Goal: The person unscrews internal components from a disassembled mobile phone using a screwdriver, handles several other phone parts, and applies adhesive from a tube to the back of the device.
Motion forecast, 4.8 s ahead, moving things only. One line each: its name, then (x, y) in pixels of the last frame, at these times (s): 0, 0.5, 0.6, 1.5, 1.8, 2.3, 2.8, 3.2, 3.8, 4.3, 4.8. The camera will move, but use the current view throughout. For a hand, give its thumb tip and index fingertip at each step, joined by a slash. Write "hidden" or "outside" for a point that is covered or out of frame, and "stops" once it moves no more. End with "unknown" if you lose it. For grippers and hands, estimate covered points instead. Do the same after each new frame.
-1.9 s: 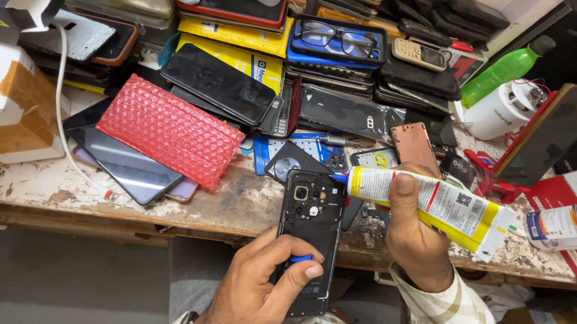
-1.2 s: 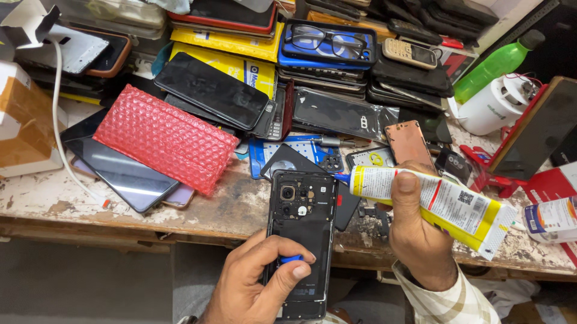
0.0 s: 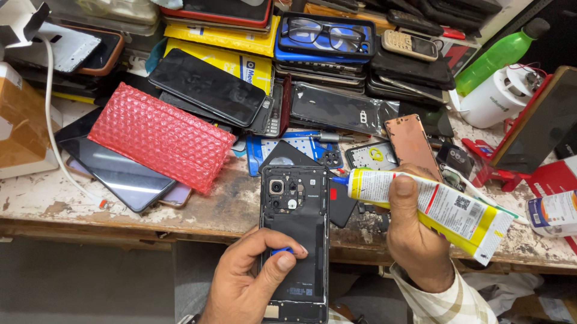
opened black smartphone: (294, 245) (291, 240) (291, 239) (284, 232) (283, 228) (278, 220) (271, 210) (266, 204) (259, 197) (260, 195) (262, 193)
yellow and white adhesive tube: (430, 203) (421, 212) (420, 213) (410, 229) (407, 233) (408, 246) (404, 254) (405, 257) (406, 264) (409, 267) (403, 267)
small blue tube cap: (281, 251) (279, 244) (277, 242) (273, 233) (273, 227) (269, 220) hidden hidden hidden hidden hidden
left hand: (291, 256)/(296, 255) (285, 249)/(292, 247) (284, 247)/(291, 246) (277, 238)/(286, 237) (275, 234)/(285, 233) (270, 226)/(280, 225) (263, 215)/(275, 214) (260, 207)/(271, 207) (255, 200)/(267, 199) (258, 198)/(270, 197) (262, 200)/(274, 200)
right hand: (402, 179)/(391, 177) (394, 184)/(378, 191) (393, 186)/(378, 193) (382, 199)/(366, 212) (378, 203)/(367, 221) (375, 215)/(364, 227) (370, 222)/(362, 236) (371, 228)/(362, 241) (370, 235)/(364, 243) (374, 240)/(371, 248) (368, 241)/(363, 249)

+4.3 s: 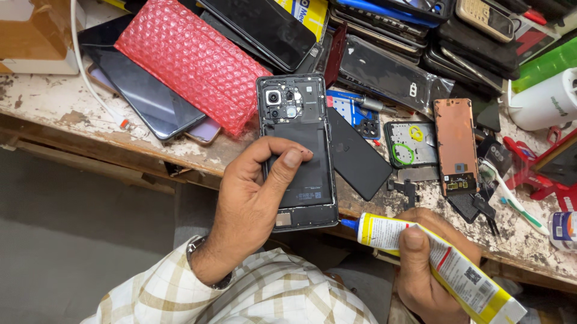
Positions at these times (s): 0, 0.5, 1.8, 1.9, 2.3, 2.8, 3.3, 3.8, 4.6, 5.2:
opened black smartphone: (297, 153) (301, 151) (311, 150) (310, 150) (311, 155) (322, 192) (327, 191) (328, 190) (323, 186) (321, 185)
yellow and white adhesive tube: (440, 258) (434, 257) (404, 256) (399, 254) (406, 244) (437, 174) (430, 164) (418, 163) (406, 173) (398, 182)
left hand: (296, 156)/(305, 157) (302, 158)/(310, 162) (315, 163)/(323, 169) (315, 164)/(322, 169) (309, 169)/(318, 178) (307, 212)/(317, 223) (317, 220)/(323, 228) (326, 224)/(323, 230) (325, 224)/(321, 228) (322, 219)/(318, 223)
right hand: (410, 224)/(398, 231) (402, 224)/(390, 231) (371, 224)/(362, 235) (367, 224)/(360, 233) (381, 212)/(367, 223) (411, 154)/(395, 156) (403, 138)/(395, 137) (387, 137)/(385, 132) (374, 145)/(371, 145) (365, 156)/(366, 154)

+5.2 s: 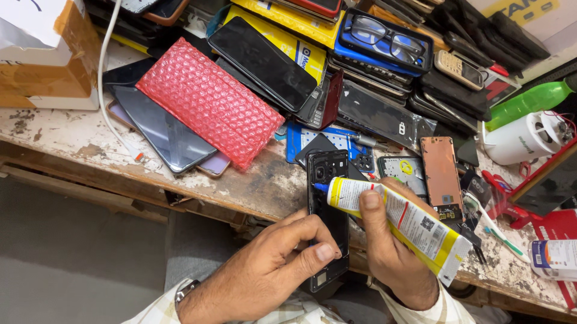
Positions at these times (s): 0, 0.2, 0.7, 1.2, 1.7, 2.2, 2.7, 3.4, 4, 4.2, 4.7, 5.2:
opened black smartphone: (328, 221) (328, 221) (329, 221) (327, 213) (322, 204) (322, 205) (320, 204) (320, 203) (314, 201) (312, 202) (310, 199) (308, 192)
yellow and white adhesive tube: (398, 219) (396, 222) (393, 228) (420, 234) (404, 241) (391, 237) (390, 242) (386, 249) (386, 248) (380, 250) (383, 254) (385, 254)
small blue tube cap: hidden hidden hidden hidden (316, 258) (315, 257) (314, 257) (306, 253) (296, 246) (295, 248) (293, 239) (291, 230)
left hand: (332, 254)/(326, 257) (327, 251)/(326, 256) (324, 250)/(328, 256) (316, 259)/(326, 261) (319, 270)/(327, 266) (318, 269)/(326, 265) (313, 266)/(323, 263) (304, 258)/(316, 259) (288, 244)/(303, 244) (287, 245)/(302, 244) (284, 237)/(297, 236) (282, 225)/(295, 226)
right hand: (367, 194)/(367, 192) (365, 197)/(363, 201) (362, 204)/(360, 212) (386, 212)/(377, 206) (369, 214)/(360, 218) (358, 210)/(350, 216) (357, 215)/(351, 224) (355, 222)/(349, 232) (355, 222)/(349, 233) (351, 223)/(346, 235) (351, 228)/(348, 239) (354, 227)/(351, 240)

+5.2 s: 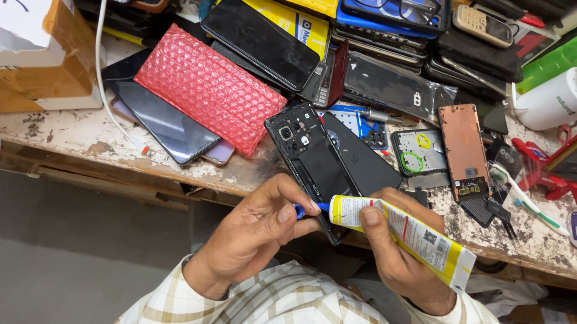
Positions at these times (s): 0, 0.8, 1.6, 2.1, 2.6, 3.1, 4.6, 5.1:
opened black smartphone: (314, 171) (309, 161) (305, 151) (314, 166) (314, 166) (311, 165) (313, 169) (316, 173)
yellow and white adhesive tube: (400, 231) (407, 236) (413, 243) (445, 224) (444, 223) (440, 225) (441, 214) (418, 220)
small blue tube cap: (298, 212) (292, 200) (288, 187) (310, 196) (313, 199) (311, 201) (311, 199) (315, 204)
left hand: (288, 206)/(303, 207) (282, 197)/(298, 196) (277, 184)/(292, 185) (320, 209)/(320, 195) (324, 213)/(327, 199) (325, 215)/(325, 202) (324, 212)/(326, 202) (328, 218)/(325, 207)
right hand: (366, 205)/(364, 218) (372, 211)/(373, 225) (382, 220)/(381, 233) (408, 206)/(396, 203) (407, 205)/(395, 201) (399, 203)/(388, 202) (399, 195)/(385, 197) (373, 205)/(369, 206)

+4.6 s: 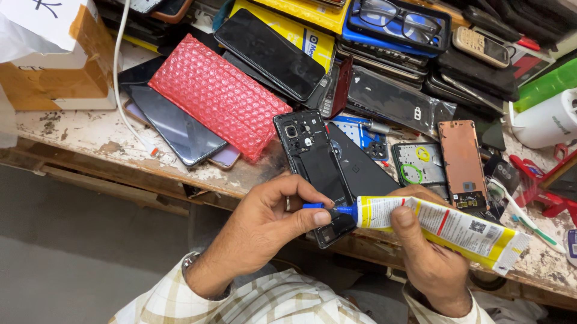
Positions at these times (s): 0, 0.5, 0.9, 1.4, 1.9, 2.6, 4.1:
opened black smartphone: (316, 177) (318, 182) (314, 176) (280, 192) (260, 202) (286, 199) (314, 174)
yellow and white adhesive tube: (438, 225) (417, 231) (406, 232) outside outside hidden hidden
small blue tube cap: (313, 206) (316, 211) (308, 206) (272, 16) hidden hidden hidden
left hand: (324, 219)/(327, 210) (328, 225)/(326, 215) (323, 220)/(323, 209) (283, 213)/(273, 161) (263, 218)/(228, 163) (287, 220)/(237, 145) (316, 194)/(292, 140)
right hand: (398, 206)/(385, 208) (372, 214)/(369, 216) (360, 215)/(356, 214) outside outside (370, 194)/(387, 145) (341, 224)/(364, 179)

